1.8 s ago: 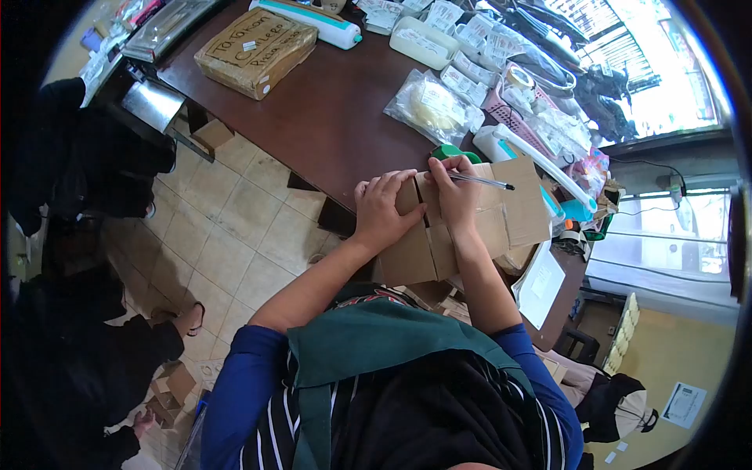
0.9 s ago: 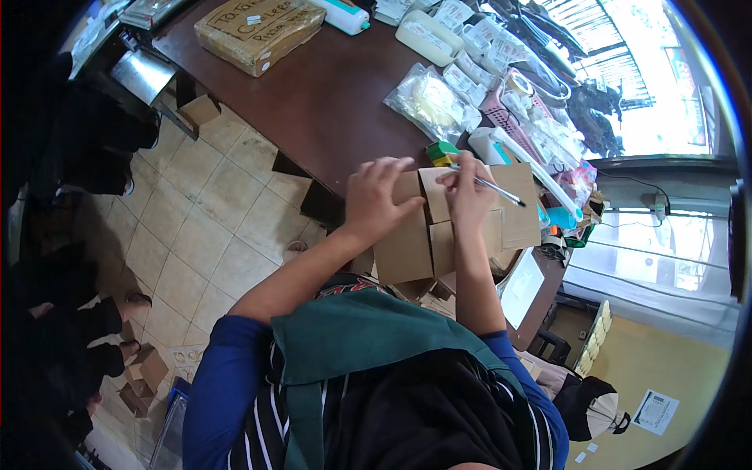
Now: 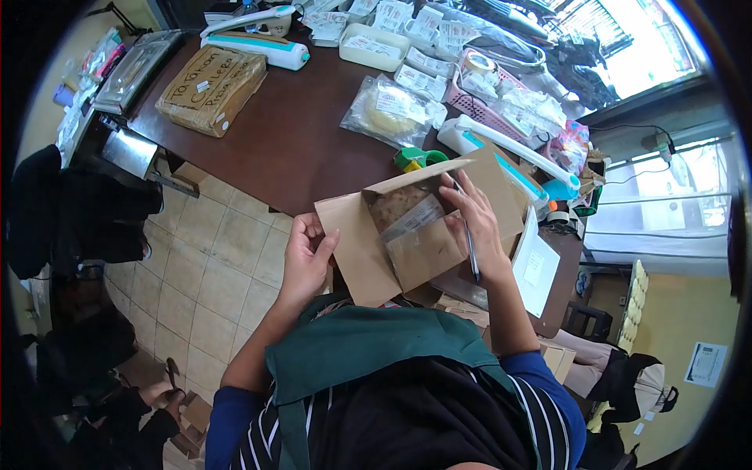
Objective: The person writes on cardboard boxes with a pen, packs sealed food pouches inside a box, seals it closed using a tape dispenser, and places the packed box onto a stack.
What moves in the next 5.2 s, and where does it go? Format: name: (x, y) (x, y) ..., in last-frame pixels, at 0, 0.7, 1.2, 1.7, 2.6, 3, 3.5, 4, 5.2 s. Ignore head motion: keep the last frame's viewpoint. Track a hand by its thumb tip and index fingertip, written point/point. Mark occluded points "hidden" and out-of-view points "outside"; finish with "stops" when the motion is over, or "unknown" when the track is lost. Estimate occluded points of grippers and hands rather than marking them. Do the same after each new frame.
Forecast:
small brown cardboard box: (417, 229) (439, 231) (447, 223) (448, 218) (441, 220) (429, 217) (420, 224) (416, 229) (398, 231)
black ballpoint pen: (466, 233) (472, 246) (451, 165) (556, 224) (511, 218) (484, 216) (471, 217) (420, 173) (415, 185)
left hand: (337, 235)/(326, 220) (384, 244)/(379, 224) (407, 233)/(384, 186) (413, 244)/(406, 205) (400, 219)/(387, 180) (398, 222)/(393, 187) (406, 262)/(398, 225) (398, 261)/(387, 227) (370, 256)/(391, 229)
right hand: (444, 215)/(446, 192) (463, 281)/(454, 208) (463, 237)/(437, 173) (533, 200)/(521, 194) (487, 239)/(488, 191) (451, 213)/(471, 179) (450, 204)/(451, 186) (403, 154)/(384, 179) (376, 174)/(390, 192)

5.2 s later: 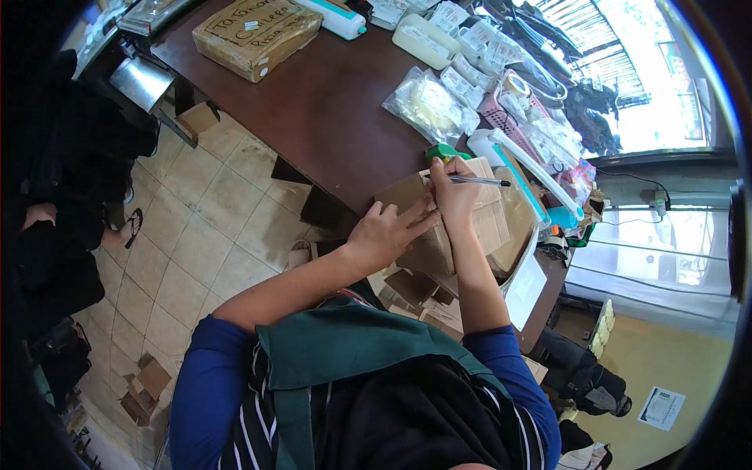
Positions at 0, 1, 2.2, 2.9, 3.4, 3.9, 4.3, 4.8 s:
right hand: (434, 159)/(443, 180) (436, 161)/(446, 180) (443, 160)/(450, 181) (443, 162)/(451, 180) (446, 159)/(450, 180) stops

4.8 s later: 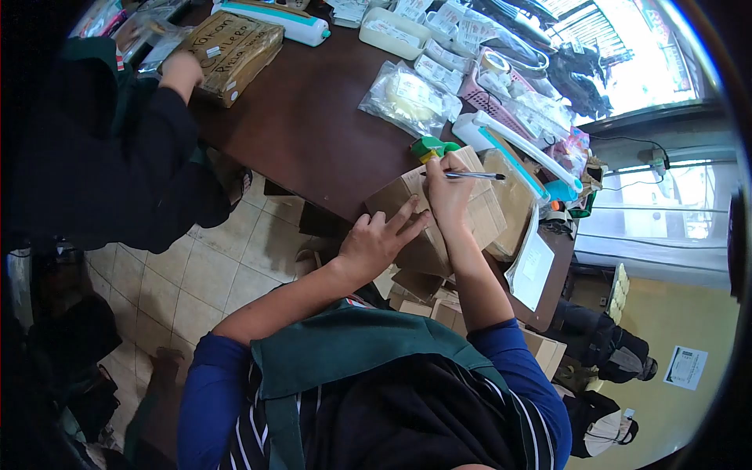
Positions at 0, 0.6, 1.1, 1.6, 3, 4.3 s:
small brown cardboard box: (436, 211) (451, 212) stops
black ballpoint pen: (464, 175) (474, 164) (472, 170) stops
left hand: (391, 233)/(426, 214) (429, 235)/(434, 207) (433, 235)/(436, 203) stops

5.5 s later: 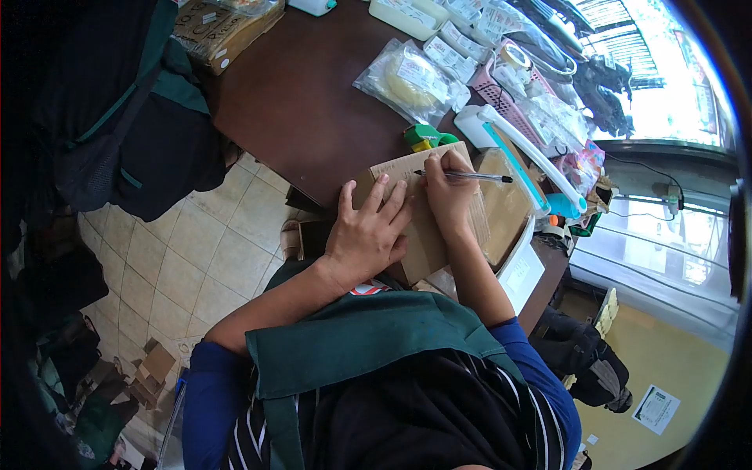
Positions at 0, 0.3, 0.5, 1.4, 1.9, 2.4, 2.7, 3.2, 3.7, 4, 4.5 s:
black ballpoint pen: (464, 175) (462, 177) (462, 177) (466, 176) (478, 173) (474, 174) (482, 174) (479, 176) (482, 174) stops
right hand: (432, 155)/(438, 175) (431, 155)/(438, 177) (432, 155)/(438, 176) (437, 155)/(444, 176) (443, 154)/(450, 174) (441, 156)/(450, 174) (449, 152)/(455, 173) (447, 155)/(455, 174) (454, 153)/(461, 174) stops

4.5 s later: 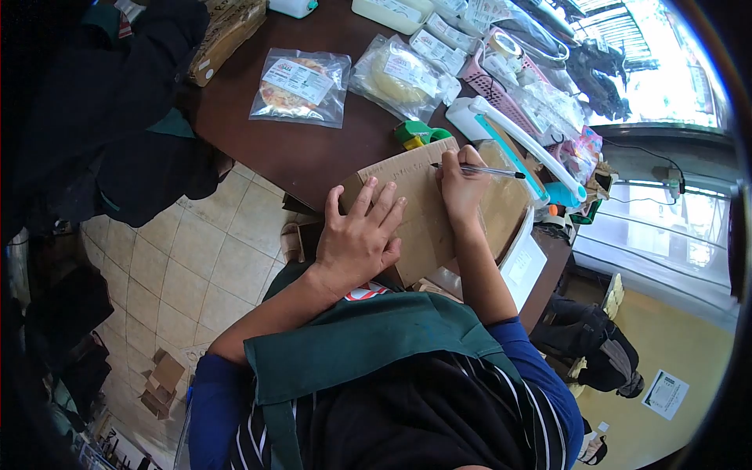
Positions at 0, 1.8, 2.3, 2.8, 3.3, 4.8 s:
black ballpoint pen: (478, 170) (483, 169) (485, 169) (493, 171) (454, 193) (476, 188)
right hand: (447, 147)/(454, 171) (455, 147)/(462, 169) (458, 149)/(465, 168) (466, 145)/(470, 169) (416, 169)/(424, 189) (442, 163)/(449, 187)

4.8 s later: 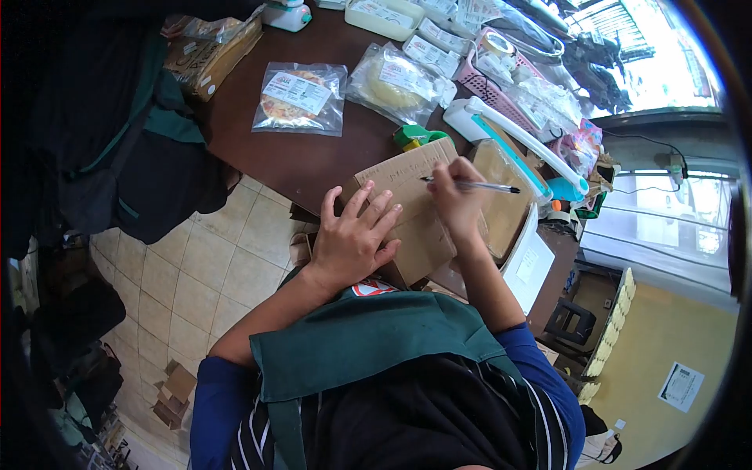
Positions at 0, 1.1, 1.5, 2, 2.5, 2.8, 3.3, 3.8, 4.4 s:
small brown cardboard box: (408, 210) (430, 213) (426, 211) (427, 210) (424, 210) (417, 213) (412, 213) stops
black ballpoint pen: (471, 184) (447, 191) (440, 187) (444, 188) (449, 186) (439, 184) stops
right hand: (437, 163)/(445, 186) (423, 171)/(430, 188) (418, 171)/(423, 180) (418, 167)/(425, 183) (409, 164)/(416, 178) (402, 163)/(412, 184) (408, 165)/(419, 186) stops

